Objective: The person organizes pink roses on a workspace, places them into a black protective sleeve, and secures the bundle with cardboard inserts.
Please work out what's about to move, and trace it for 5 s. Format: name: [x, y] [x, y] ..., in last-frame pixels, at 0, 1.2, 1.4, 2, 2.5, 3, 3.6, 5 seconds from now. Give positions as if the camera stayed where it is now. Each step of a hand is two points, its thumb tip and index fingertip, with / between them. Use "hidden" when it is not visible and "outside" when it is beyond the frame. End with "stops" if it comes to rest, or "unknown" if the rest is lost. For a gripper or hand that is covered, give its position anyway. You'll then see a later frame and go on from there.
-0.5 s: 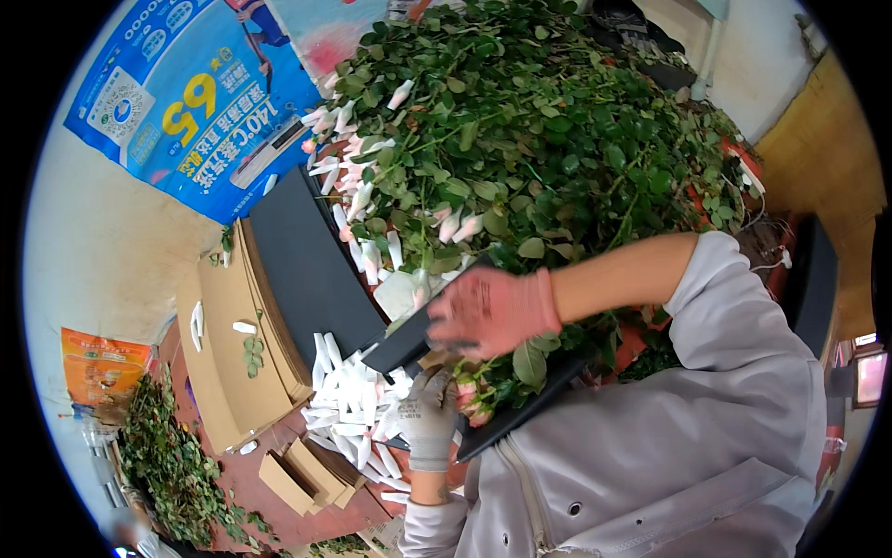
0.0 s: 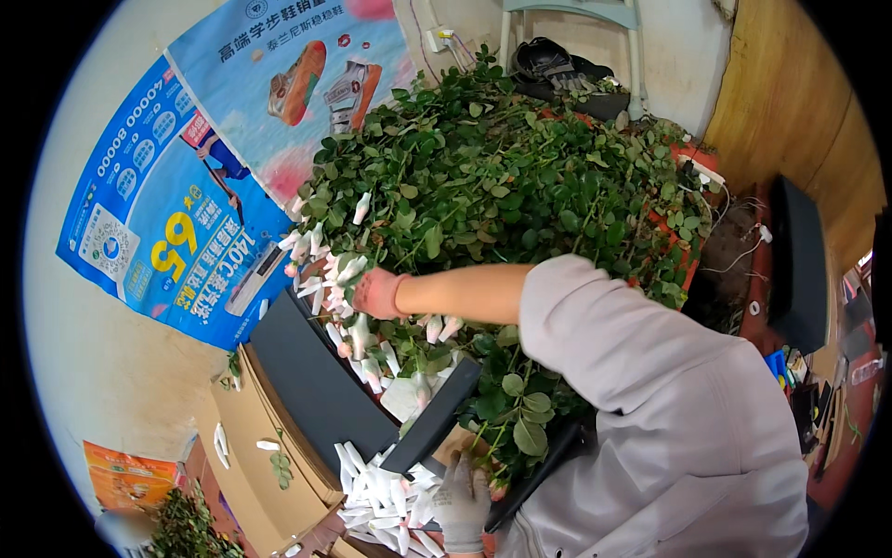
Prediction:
pink rose with leafy stem: hidden [374, 346] [350, 332] [366, 351] [408, 413] [442, 370] [527, 415] outside
white mesh bud sleeve: hidden hidden hidden [354, 434] [393, 464] [316, 542] hidden hidden
left hand: [483, 471]/[465, 454] [501, 476]/[481, 456] [496, 476]/[473, 459] [382, 473]/[312, 443] [403, 476]/[381, 473] outside/[297, 557] [532, 436]/[505, 416] [468, 509]/[454, 493]
right hand: [372, 305]/[366, 301] [366, 346]/[366, 343] [355, 353]/[349, 349] [377, 336]/[350, 311] [445, 430]/[398, 409] [484, 364]/[451, 357] [521, 390]/[504, 380] outside

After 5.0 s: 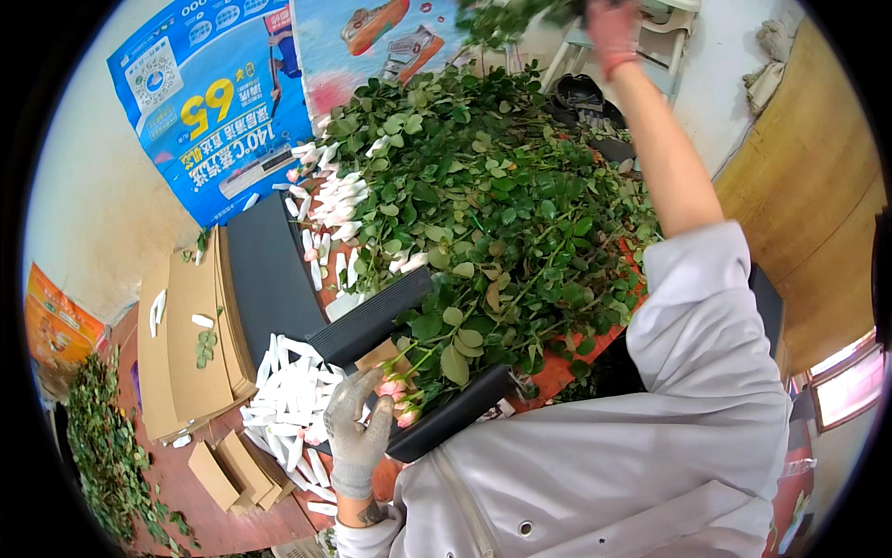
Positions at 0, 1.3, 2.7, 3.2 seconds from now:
pink rose with leafy stem: [537, 14] [397, 281] hidden hidden
left hand: [369, 415]/[361, 391] [390, 406]/[367, 380] [416, 406]/[400, 368] [646, 448]/[643, 427]
right hand: [592, 8]/[601, 5] [438, 276]/[407, 275] [506, 439]/[498, 423] [644, 490]/[646, 473]

